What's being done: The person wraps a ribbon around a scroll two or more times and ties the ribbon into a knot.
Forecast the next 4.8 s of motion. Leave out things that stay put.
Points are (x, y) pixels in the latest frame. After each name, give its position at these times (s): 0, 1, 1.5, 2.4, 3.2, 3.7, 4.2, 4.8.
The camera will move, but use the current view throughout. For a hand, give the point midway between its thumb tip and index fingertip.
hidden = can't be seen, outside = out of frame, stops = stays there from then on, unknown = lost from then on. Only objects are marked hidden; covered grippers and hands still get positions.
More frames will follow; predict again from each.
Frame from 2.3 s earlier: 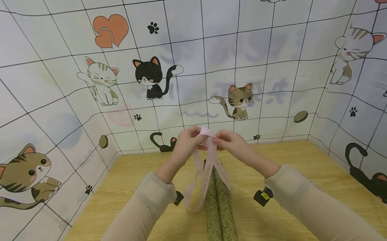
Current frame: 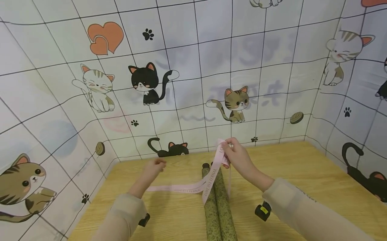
pink ribbon: (213, 173) (215, 177) (208, 178) (205, 184) (204, 181) (206, 185) (206, 174) (207, 178)
left hand: (168, 166) (219, 159) (215, 162) (221, 167) (215, 167) (209, 167) (196, 159) (168, 167)
right hand: (224, 144) (224, 147) (215, 157) (220, 161) (223, 161) (230, 166) (245, 149) (270, 153)

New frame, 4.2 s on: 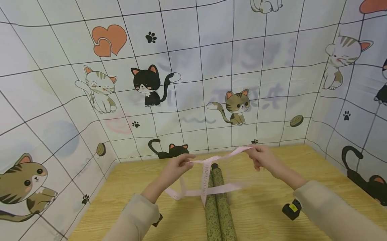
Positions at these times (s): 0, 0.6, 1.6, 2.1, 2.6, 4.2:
pink ribbon: (206, 175) (208, 180) (212, 196) stops
left hand: (197, 161) (169, 168) (146, 193) (128, 198) (145, 197) (197, 174)
right hand: (246, 150) (271, 155) (307, 183) unknown

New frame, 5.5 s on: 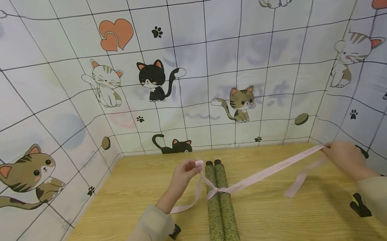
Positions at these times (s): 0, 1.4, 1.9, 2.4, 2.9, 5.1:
left hand: (204, 167) (213, 172) (210, 169) (208, 171) (206, 187) (213, 171)
right hand: (323, 149) (204, 145) (207, 158) (209, 167) (211, 168) (217, 181)

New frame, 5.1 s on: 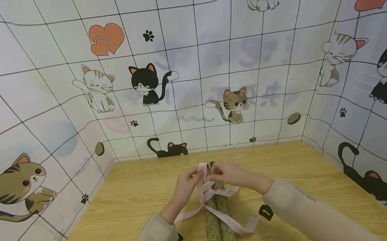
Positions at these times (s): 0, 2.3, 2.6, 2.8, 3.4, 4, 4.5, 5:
pink ribbon: (210, 193) (213, 193) (213, 194) (214, 194) (212, 193) (213, 194) (219, 197) (218, 191)
left hand: (208, 173) (193, 176) (193, 177) (191, 178) (181, 181) (203, 191) (217, 196) (218, 190)

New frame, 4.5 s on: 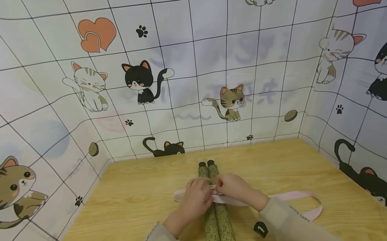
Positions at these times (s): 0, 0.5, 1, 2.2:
left hand: (215, 196) (216, 190) (215, 188) (192, 198)
right hand: (220, 189) (218, 188) (217, 188) (240, 180)

